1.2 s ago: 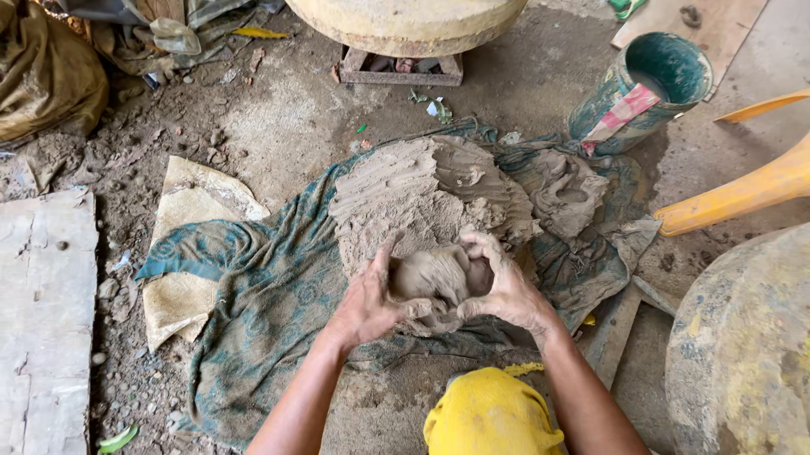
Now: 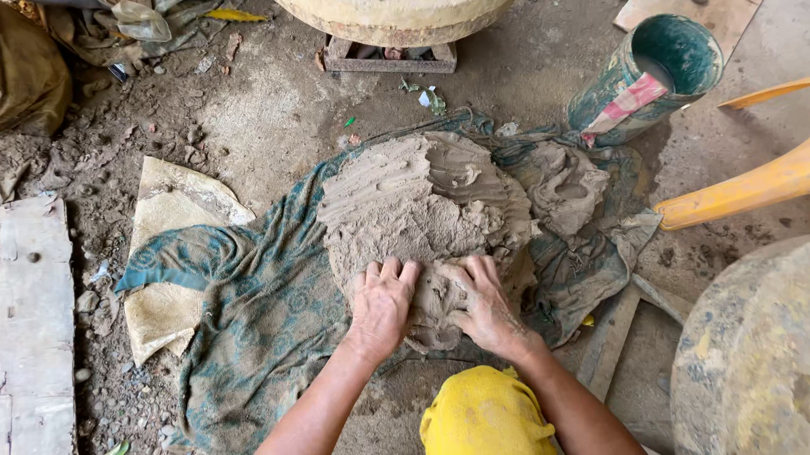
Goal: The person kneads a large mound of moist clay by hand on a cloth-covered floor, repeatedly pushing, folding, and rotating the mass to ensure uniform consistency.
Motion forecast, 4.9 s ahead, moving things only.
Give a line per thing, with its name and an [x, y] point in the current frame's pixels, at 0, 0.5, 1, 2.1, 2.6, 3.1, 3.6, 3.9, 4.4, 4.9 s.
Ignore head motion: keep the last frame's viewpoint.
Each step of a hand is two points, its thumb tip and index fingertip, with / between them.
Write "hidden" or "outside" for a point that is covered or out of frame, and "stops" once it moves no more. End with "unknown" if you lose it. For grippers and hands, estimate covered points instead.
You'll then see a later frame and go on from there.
lump of moist grey clay: [433, 298] [425, 273] [431, 289] [409, 292] [415, 300] [424, 284] [423, 282] stops
left hand: [406, 306]/[411, 269] [401, 244]/[398, 216] [383, 279]/[373, 237] [363, 327]/[307, 313] [431, 334]/[347, 285] [416, 288]/[366, 261] [379, 260]/[372, 260] stops
right hand: [448, 318]/[439, 265] [437, 240]/[437, 207] [468, 276]/[491, 242] [408, 285]/[415, 276] [432, 295]/[435, 293] [615, 193]/[644, 151] [441, 305]/[456, 209] [453, 282]/[461, 224] [441, 303]/[464, 224] [449, 289]/[455, 289]

